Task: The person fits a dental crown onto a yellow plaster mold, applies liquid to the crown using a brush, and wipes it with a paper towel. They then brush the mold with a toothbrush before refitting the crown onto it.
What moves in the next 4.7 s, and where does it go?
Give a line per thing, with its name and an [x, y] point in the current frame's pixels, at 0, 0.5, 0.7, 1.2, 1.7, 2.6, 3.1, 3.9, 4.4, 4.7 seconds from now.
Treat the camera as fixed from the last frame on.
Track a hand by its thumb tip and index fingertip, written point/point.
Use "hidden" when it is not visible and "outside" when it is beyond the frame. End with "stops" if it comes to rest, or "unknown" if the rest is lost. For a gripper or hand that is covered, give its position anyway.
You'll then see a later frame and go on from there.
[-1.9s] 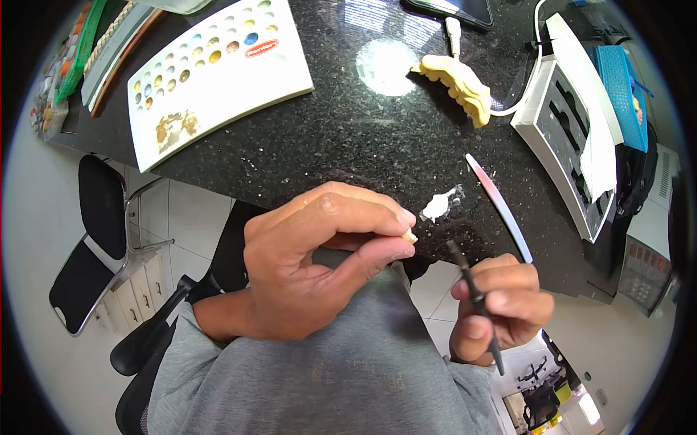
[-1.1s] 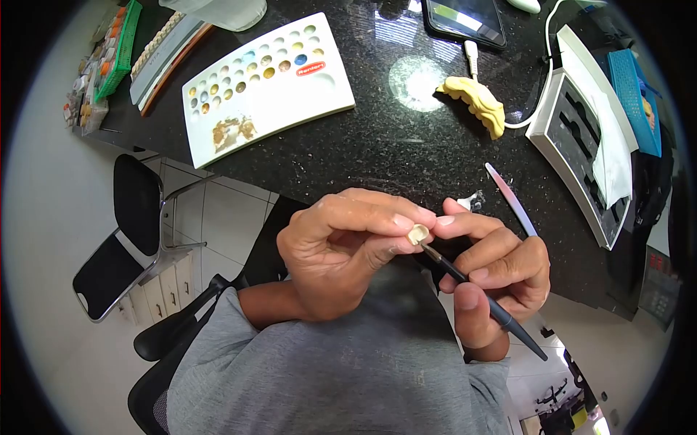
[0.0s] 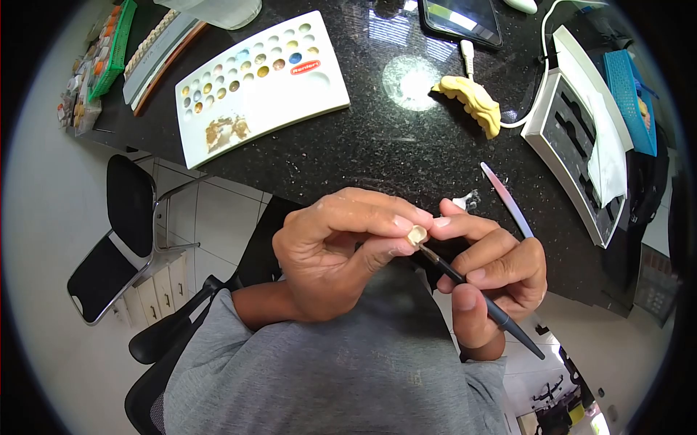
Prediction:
small ivory dental crown: [417, 235] [414, 237] [440, 256] [544, 253] [584, 236] [592, 254] [590, 252] [563, 215] [474, 153] [467, 173]
black-handled fine brush: [480, 297] [572, 315] [631, 295] [628, 208] [659, 267] [578, 350] [574, 350] [650, 245] [631, 299] [562, 313]
white paper towel: [608, 159] [608, 159] [608, 159] [610, 155] [644, 164] [568, 155] [559, 151] [612, 168] [597, 151] [597, 151]
left hand: [407, 249]/[401, 225] [405, 247]/[395, 224] [433, 265]/[427, 240] [535, 257]/[543, 233] [582, 244]/[576, 213] [583, 274]/[587, 249] [584, 270]/[584, 241] [557, 215]/[552, 190] [445, 147]/[463, 127] [444, 167]/[450, 141]
right hand: [455, 289]/[481, 274] [563, 318]/[581, 279] [650, 242]/[649, 226] [631, 173]/[632, 181] [660, 207]/[669, 186] [586, 270]/[622, 256] [583, 268]/[614, 265] [667, 187]/[662, 171] [633, 265]/[639, 235] [537, 280]/[574, 268]

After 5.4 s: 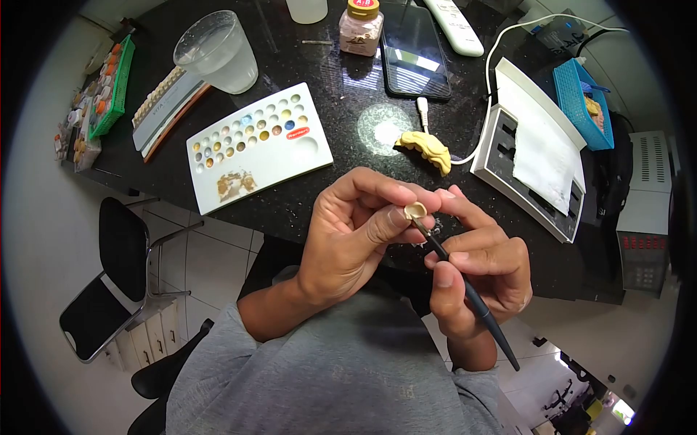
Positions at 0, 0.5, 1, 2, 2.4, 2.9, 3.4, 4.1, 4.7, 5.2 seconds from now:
small ivory dental crown: [415, 211] [415, 210] [415, 209] [323, 258] [346, 255] [383, 235] [369, 215] [385, 247] [382, 259] [384, 259]
black-handled fine brush: [468, 288] [467, 286] [473, 290] outside hidden [561, 234] [549, 244] [476, 292] [468, 289] [471, 290]
left hand: [403, 213]/[403, 194] [401, 211]/[402, 193] [402, 208]/[402, 191] [316, 258]/[316, 244] [335, 254]/[334, 241] [379, 237]/[373, 220] [361, 217]/[364, 196] [383, 254]/[374, 234] [382, 265]/[372, 248] [382, 265]/[371, 246]
right hand: [429, 261]/[455, 252] [427, 260]/[454, 253] [437, 261]/[465, 248] [191, 0]/outside [664, 151]/[651, 129] [554, 219]/[559, 213] [546, 239]/[552, 230] [452, 272]/[467, 265] [446, 272]/[461, 265] [448, 272]/[461, 265]

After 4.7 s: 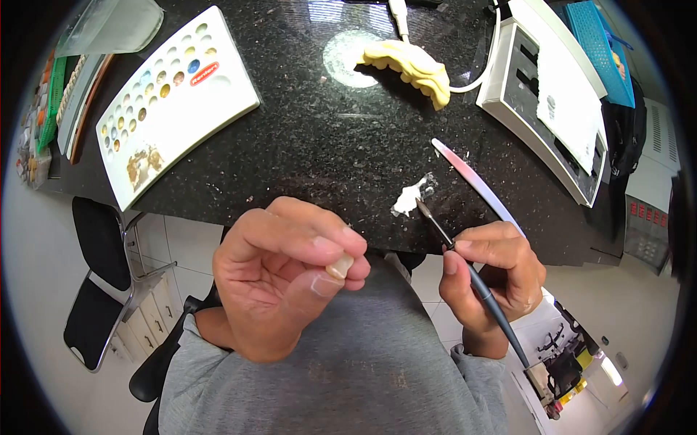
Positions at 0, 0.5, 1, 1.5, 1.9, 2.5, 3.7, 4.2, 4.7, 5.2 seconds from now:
small ivory dental crown: [340, 265] [344, 264] [352, 260] [359, 252] [357, 253] hidden [358, 257] [342, 256] [480, 266] [533, 214]
black-handled fine brush: [476, 279] [479, 281] [485, 287] [424, 352] [420, 349] [411, 345] [410, 344] [563, 357] [613, 138] [644, 219]
white paper towel: [567, 112] [567, 112] [567, 112] [567, 112] [567, 112] [567, 112] [567, 112] [567, 112] [559, 100] [599, 118]
left hand: [339, 278]/[321, 246] [341, 273]/[320, 243] [345, 268]/[333, 240] [348, 259]/[334, 230] [345, 262]/[338, 234] unknown
right hand: [444, 251]/[466, 246] [447, 251]/[466, 245] [452, 262]/[477, 250] [391, 307]/[433, 288] [392, 295]/[424, 286] [387, 299]/[418, 291] [386, 303]/[417, 291] [564, 362]/[597, 270] [603, 92]/[609, 73] [637, 148]/[644, 145]

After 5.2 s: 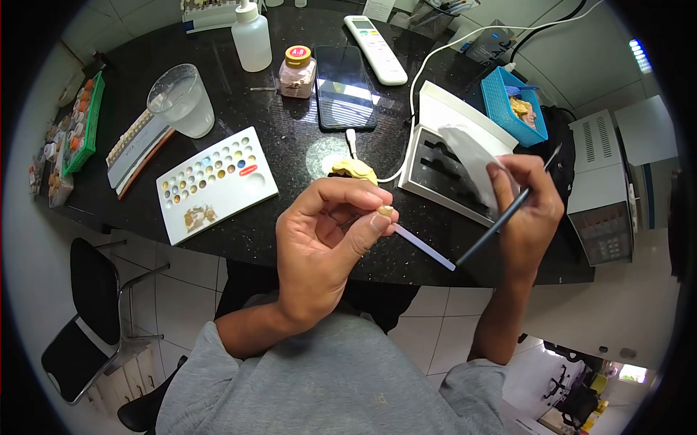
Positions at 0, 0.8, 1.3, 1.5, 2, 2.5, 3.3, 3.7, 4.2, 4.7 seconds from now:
small ivory dental crown: [386, 211] [413, 250] [417, 247] [391, 241] [301, 230] [302, 217] [305, 204] [311, 203] [321, 203] [333, 202]
black-handled fine brush: [514, 206] [447, 312] [446, 312] [491, 290] [566, 188] [461, 136] [437, 149] stops
white paper towel: [477, 165] [403, 217] [398, 216] [431, 226] [491, 167] stops
yellow plaster dental mold: [355, 170] [355, 170] [355, 170] [355, 170] [355, 170] [355, 170] [367, 178] [375, 199] [389, 196] [393, 198]
left hand: [384, 219]/[374, 200] [409, 262]/[409, 263] [409, 259]/[417, 263] [392, 254]/[390, 256] [300, 239]/[289, 224] [293, 220]/[290, 206] [294, 207]/[296, 199] unknown
right hand: [496, 168]/[502, 163] [425, 257]/[429, 236] [426, 259]/[426, 237] [486, 220]/[474, 212] [562, 141]/[556, 133] [484, 169]/[485, 151] [364, 163]/[358, 160] [387, 178]/[363, 177] [399, 207]/[380, 176] [415, 199]/[390, 185]

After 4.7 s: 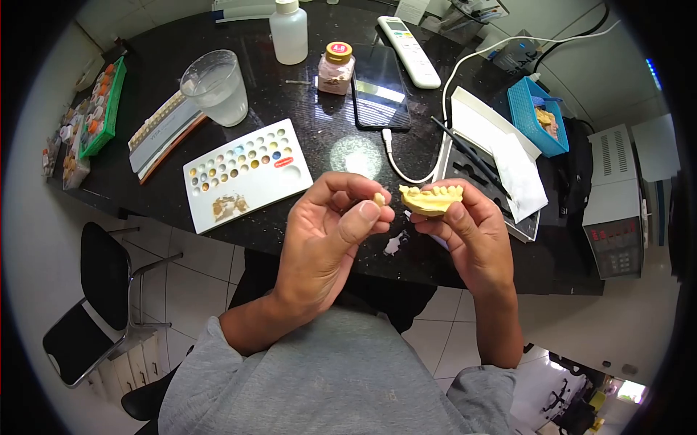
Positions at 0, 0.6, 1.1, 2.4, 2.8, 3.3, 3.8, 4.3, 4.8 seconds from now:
small ivory dental crown: [379, 199] [390, 213] [387, 214] hidden hidden hidden [394, 230] [404, 236] [408, 241]
yellow plaster dental mold: [431, 199] [412, 209] [413, 220] [402, 230] [401, 231] [401, 233] [402, 236] [411, 242] [414, 248]
left hand: [371, 207]/[376, 187] [380, 216]/[383, 202] [377, 221]/[380, 203] [381, 232]/[368, 193] [379, 228]/[369, 196] [381, 231]/[372, 197] [384, 225]/[380, 199] [395, 230]/[390, 211] [400, 238]/[395, 219]
right hand: [454, 202]/[429, 187] [423, 234]/[422, 194] [407, 253]/[421, 193] [383, 273]/[414, 203] [383, 271]/[414, 205] [382, 275]/[414, 212] [408, 260]/[417, 212] [419, 260]/[426, 217] [422, 264]/[427, 224]

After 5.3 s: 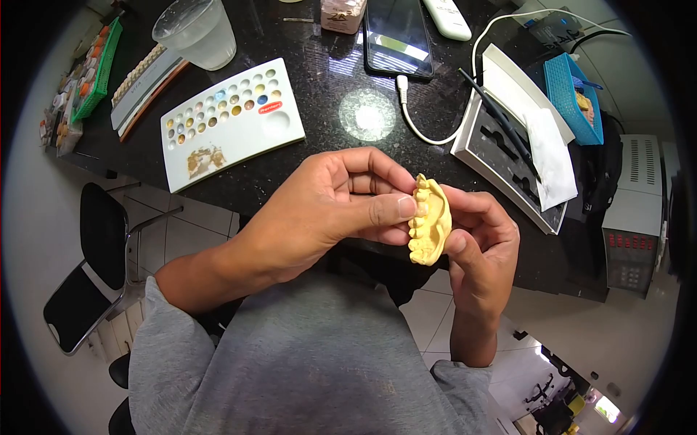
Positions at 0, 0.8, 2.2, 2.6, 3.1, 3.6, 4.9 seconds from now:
small ivory dental crown: [423, 207] [416, 215] [434, 224] [430, 234] [430, 232] [427, 208] hidden
yellow plaster dental mold: [430, 221] [416, 227] [438, 219] [440, 222] [434, 225] [428, 218] [408, 221]
left hand: [413, 203]/[409, 190] [406, 214]/[406, 183] [399, 233]/[424, 220] [404, 245]/[427, 230] [397, 235]/[419, 230] [409, 250]/[418, 199] [399, 284]/[399, 198]
right hand: [442, 238]/[443, 185] [417, 250]/[439, 186] [441, 262]/[465, 217] [413, 268]/[461, 245] [419, 265]/[457, 233] [444, 236]/[439, 191] [433, 217]/[403, 186]

